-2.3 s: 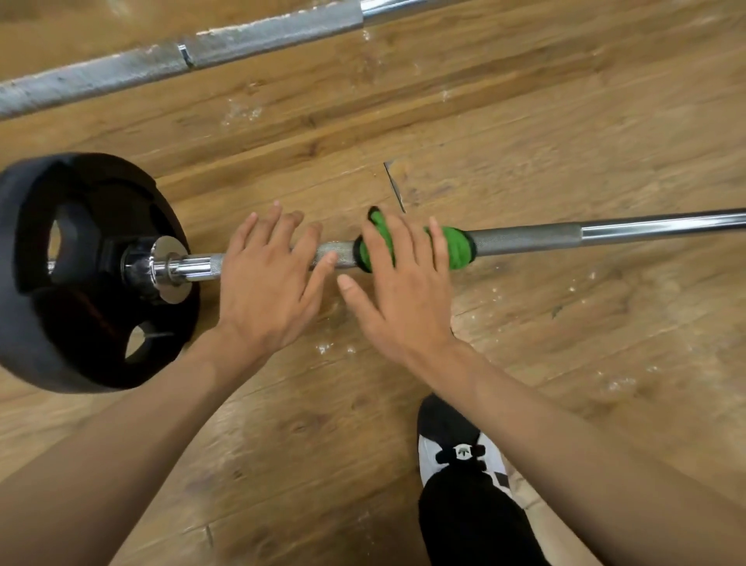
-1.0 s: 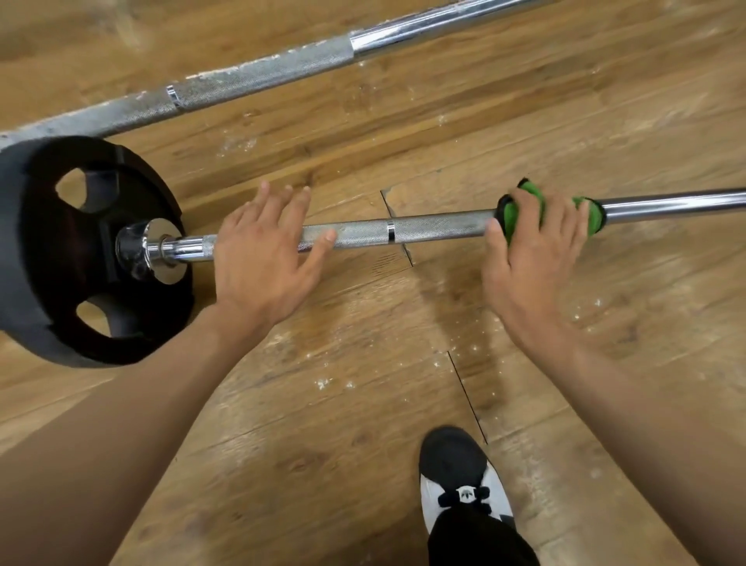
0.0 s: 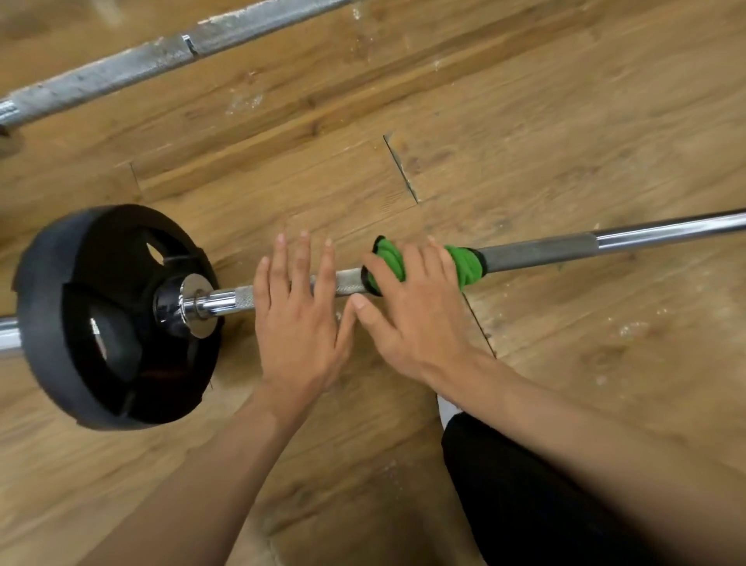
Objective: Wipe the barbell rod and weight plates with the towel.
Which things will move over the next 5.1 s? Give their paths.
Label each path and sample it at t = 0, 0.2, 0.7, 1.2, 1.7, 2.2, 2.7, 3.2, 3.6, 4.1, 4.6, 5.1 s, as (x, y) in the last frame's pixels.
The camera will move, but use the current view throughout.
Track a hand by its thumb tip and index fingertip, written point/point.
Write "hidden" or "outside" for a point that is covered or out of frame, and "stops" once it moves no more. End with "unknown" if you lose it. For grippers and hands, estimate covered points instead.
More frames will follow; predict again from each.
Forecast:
green towel with black trim: (422, 265) (483, 280) (422, 311) (449, 307) (343, 323) (315, 342) (385, 342) (279, 328) (313, 301) (262, 267) (331, 292) (355, 333)
chrome barbell with small black weight plate: (345, 282) (349, 305) (238, 350) (211, 355) (211, 352) (213, 371) (216, 383) (182, 345) (205, 318) (181, 278) (209, 316) (209, 368)
left hand: (353, 287)/(320, 242) (357, 313)/(326, 262) (347, 355)/(329, 288) (164, 346)/(125, 254) (169, 343)/(124, 257) (170, 387)/(113, 313) (171, 418)/(110, 341) (169, 352)/(118, 265) (152, 318)/(75, 235) (122, 215)/(96, 159) (139, 320)/(78, 249) (106, 420)/(85, 326)
right hand: (359, 286)/(374, 254) (444, 299)/(448, 258) (343, 350)/(370, 287) (378, 341)/(402, 285) (286, 366)/(303, 301) (229, 422)/(261, 323) (341, 400)/(347, 317) (231, 399)/(219, 307) (301, 366)/(273, 276) (237, 329)/(227, 244) (271, 350)/(305, 286) (326, 380)/(331, 311)

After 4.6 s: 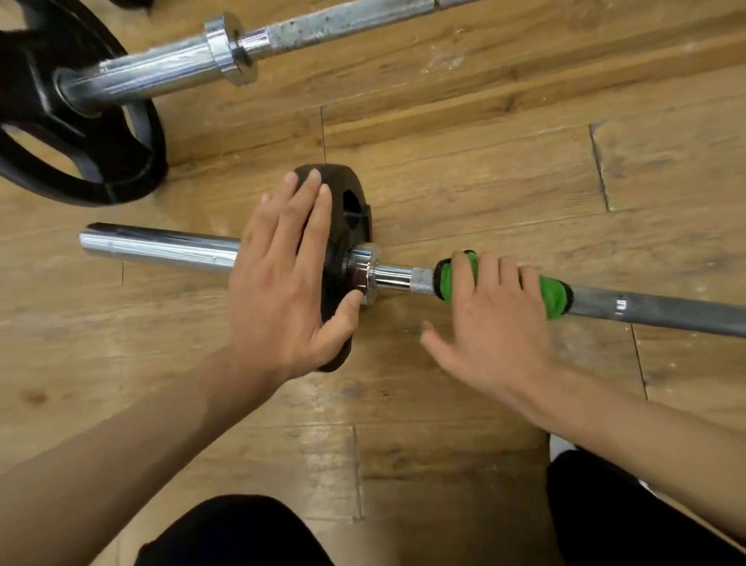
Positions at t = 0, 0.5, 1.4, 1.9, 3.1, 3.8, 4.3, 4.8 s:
green towel with black trim: (504, 286) (516, 335) (532, 405) (421, 372) (535, 280) (508, 277) (392, 304) (385, 315)
chrome barbell with small black weight plate: (394, 278) (386, 327) (380, 391) (347, 387) (400, 262) (404, 265) (345, 305) (326, 316)
left hand: (361, 269)/(318, 188) (334, 352)/(313, 259) (354, 389)/(334, 315) (355, 359)/(335, 280) (355, 250)/(321, 167) (368, 290)/(323, 194) (341, 305)/(304, 217) (325, 341)/(293, 251)
right hand: (427, 324)/(472, 271) (473, 370)/(494, 304) (490, 451)/(505, 374) (365, 430)/(380, 348) (456, 325)/(504, 250) (441, 280)/(467, 255) (329, 303)/(352, 278) (343, 346)/(360, 278)

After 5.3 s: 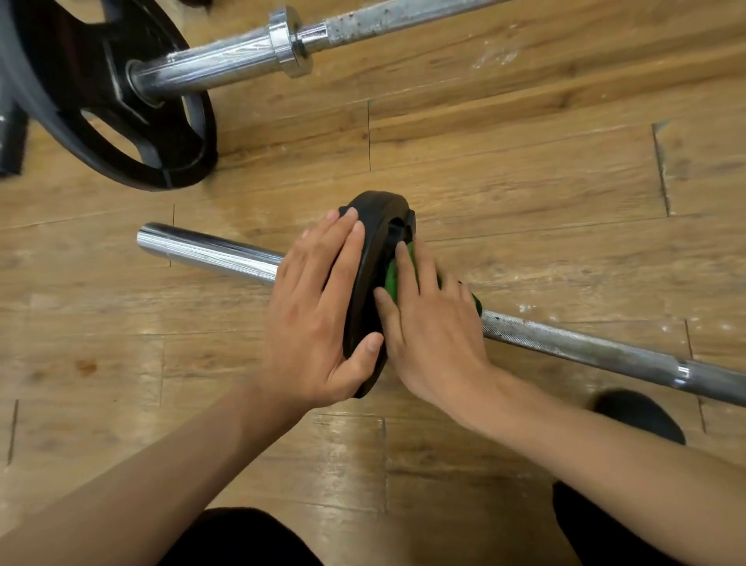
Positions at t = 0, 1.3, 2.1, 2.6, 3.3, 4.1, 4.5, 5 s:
green towel with black trim: (425, 289) (277, 248) (288, 251) (288, 254) (287, 259) (212, 250) (243, 254) (233, 251)
chrome barbell with small black weight plate: (375, 294) (285, 320) (353, 276) (345, 273) (344, 280) (337, 294) (351, 301) (348, 295)
left hand: (384, 308)/(352, 223) (179, 332)/(181, 262) (229, 254)/(258, 222) (299, 249)/(314, 207) (286, 258)/(286, 248) (214, 242)/(216, 243) (247, 249)/(247, 253) (243, 243)/(238, 245)
right hand: (379, 289)/(403, 244) (233, 277)/(303, 223) (256, 257)/(309, 228) (233, 237)/(287, 199) (339, 235)/(374, 177) (316, 255)/(349, 205) (320, 267)/(348, 212) (307, 265)/(344, 207)

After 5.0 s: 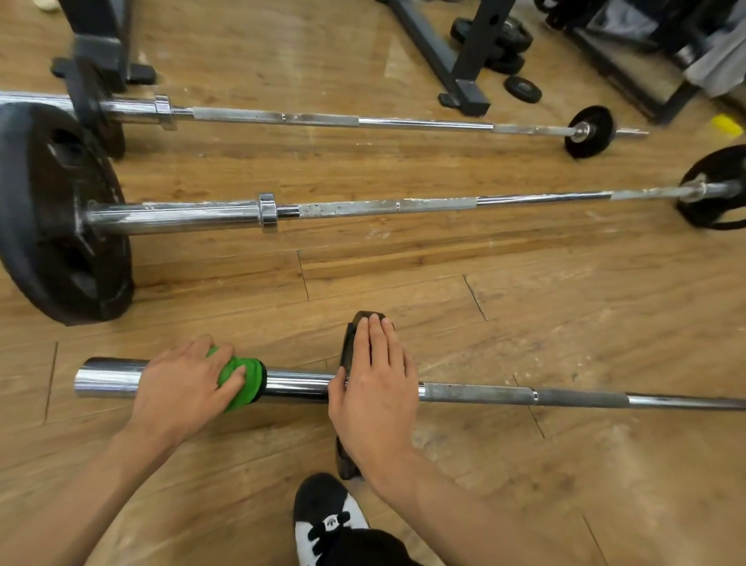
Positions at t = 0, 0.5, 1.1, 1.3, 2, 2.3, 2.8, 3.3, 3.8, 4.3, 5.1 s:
green towel with black trim: (221, 378) (186, 378) (184, 377) (252, 381) (149, 405) (272, 419) (139, 446) (256, 444) (183, 416) (148, 394) (182, 333)
chrome barbell with small black weight plate: (367, 390) (367, 390) (365, 392) (366, 394) (346, 419) (359, 428) (356, 457) (362, 451) (359, 434) (357, 413) (361, 360)
left hand: (241, 367)/(220, 372) (208, 366)/(185, 369) (207, 362)/(182, 371) (269, 375)/(249, 374) (172, 389)/(151, 398) (293, 416)/(274, 406) (164, 428)/(140, 432) (274, 435)/(254, 428) (203, 404)/(187, 402) (169, 390)/(148, 380) (207, 330)/(186, 325)
right hand: (346, 368)/(372, 323) (351, 368)/(378, 324) (347, 369)/(374, 329) (348, 359)/(367, 330) (330, 392)/(355, 351) (337, 406)/(360, 362) (331, 425)/(348, 382) (330, 422)/(350, 389) (328, 380)/(351, 350) (336, 381)/(357, 341) (335, 320)/(356, 277)

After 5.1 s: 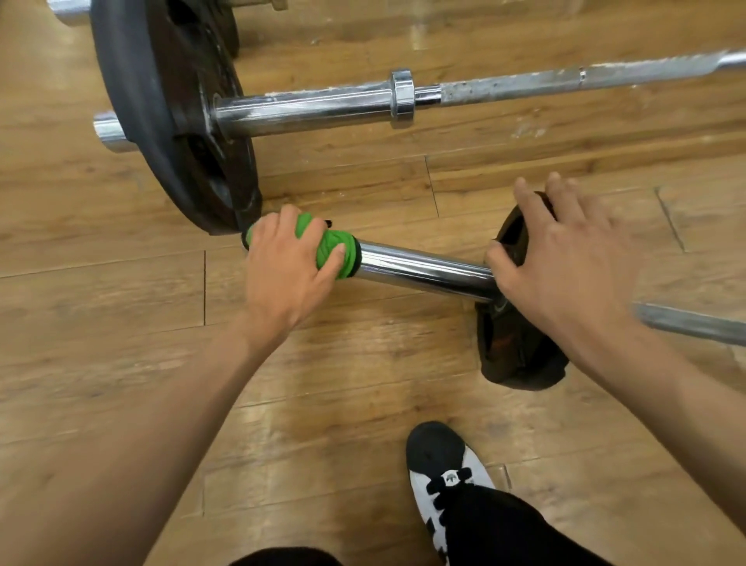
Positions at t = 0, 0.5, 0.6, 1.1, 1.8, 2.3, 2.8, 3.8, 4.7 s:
green towel with black trim: (310, 245) (407, 302) (379, 309) (276, 322) (405, 345) (294, 329) (291, 348) (285, 339) (414, 390)
chrome barbell with small black weight plate: (525, 292) (533, 330) (534, 343) (527, 388) (521, 380) (524, 388) (530, 407) (521, 389) (518, 418)
left hand: (336, 242)/(313, 236) (432, 312)/(404, 294) (409, 312)/(375, 304) (301, 308)/(278, 315) (431, 344)/(403, 338) (321, 315)/(298, 319) (316, 335)/(293, 336) (309, 325)/(283, 330) (439, 407)/(415, 367)
right hand: (496, 236)/(530, 176) (500, 336)/(523, 284) (510, 346)/(539, 296) (495, 369)/(534, 295) (500, 347)/(535, 286) (507, 362)/(534, 303) (516, 399)/(535, 327) (494, 363)/(527, 299) (501, 400)/(519, 333)

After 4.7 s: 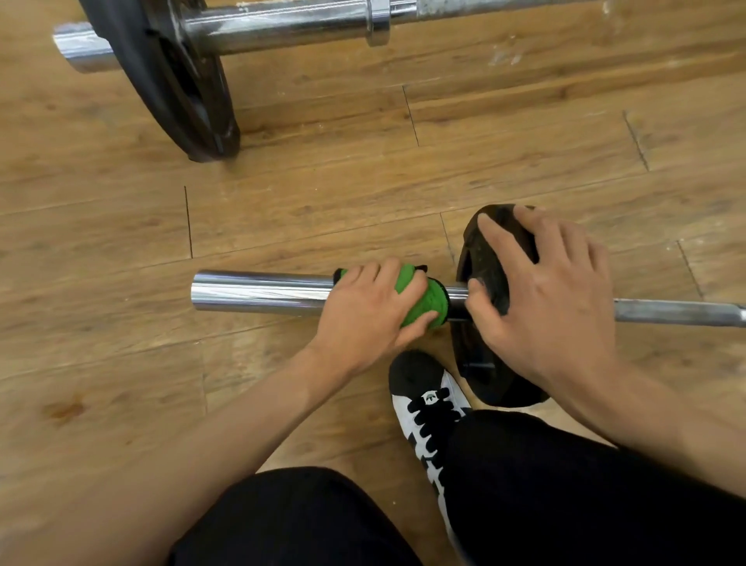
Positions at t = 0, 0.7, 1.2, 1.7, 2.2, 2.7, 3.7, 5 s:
green towel with black trim: (401, 294) (344, 279) (359, 279) (313, 270) (145, 213) hidden hidden (97, 13)
chrome barbell with small black weight plate: (495, 305) (500, 294) (504, 291) (495, 288) (526, 234) (526, 234) (526, 234) hidden
left hand: (424, 306)/(401, 275) (370, 269)/(344, 269) (385, 291)/(360, 268) (329, 257)/(311, 255) (210, 205)/(168, 230) unknown
right hand: (479, 276)/(494, 218) (478, 249)/(495, 191) (488, 242)/(500, 190) (477, 251)/(495, 204) (501, 290)/(508, 226) unknown

